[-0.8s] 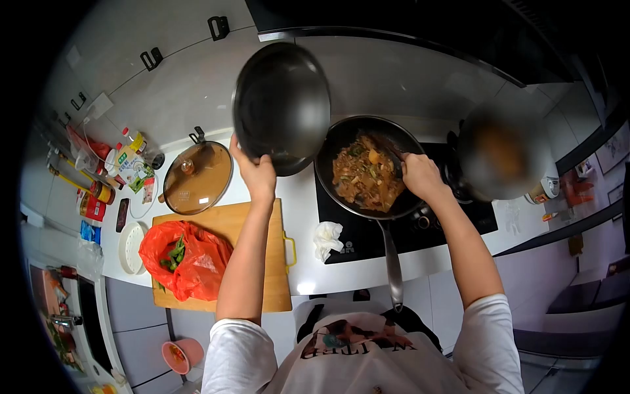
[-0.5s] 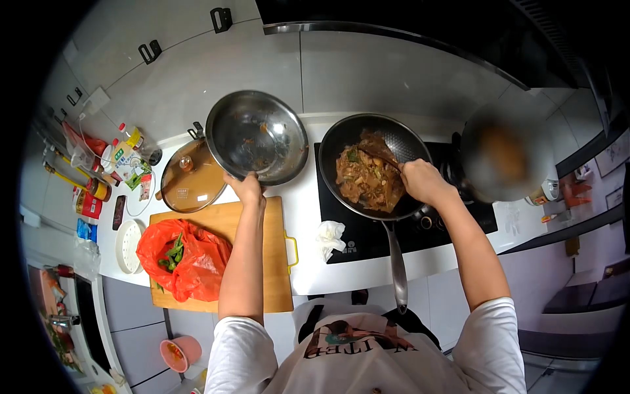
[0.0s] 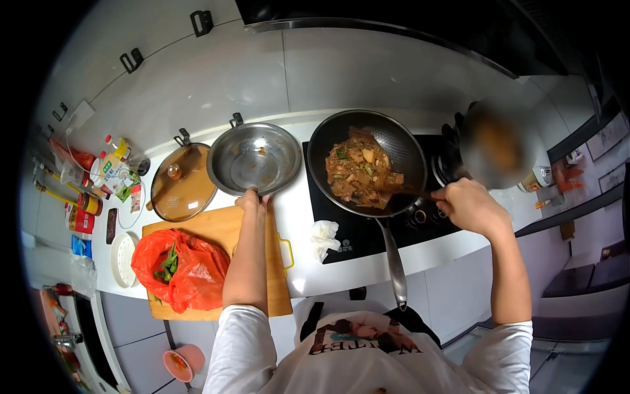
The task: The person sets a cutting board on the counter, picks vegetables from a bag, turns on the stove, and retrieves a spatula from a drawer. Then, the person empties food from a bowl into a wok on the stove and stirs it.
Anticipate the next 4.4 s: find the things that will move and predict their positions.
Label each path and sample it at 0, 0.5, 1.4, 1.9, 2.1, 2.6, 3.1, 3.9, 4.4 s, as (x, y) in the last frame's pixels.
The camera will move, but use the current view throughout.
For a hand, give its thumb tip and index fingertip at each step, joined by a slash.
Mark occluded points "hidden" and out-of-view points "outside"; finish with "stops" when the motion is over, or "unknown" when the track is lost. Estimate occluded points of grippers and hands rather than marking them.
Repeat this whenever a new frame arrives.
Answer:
dark wooden spatula: (408, 192) (392, 209) (427, 175) (357, 152) (370, 166) (394, 192) (417, 173) (407, 193) (383, 206)
left hand: (256, 185)/(245, 191) (270, 198)/(268, 204) (411, 257)/(397, 257) stops
right hand: (447, 204)/(441, 201) (421, 227)/(420, 229) (449, 179)/(449, 185) (386, 163)/(383, 163) (406, 174)/(403, 174) (422, 202)/(419, 203) (435, 171)/(435, 180) (431, 201)/(427, 196) (407, 227)/(406, 220)

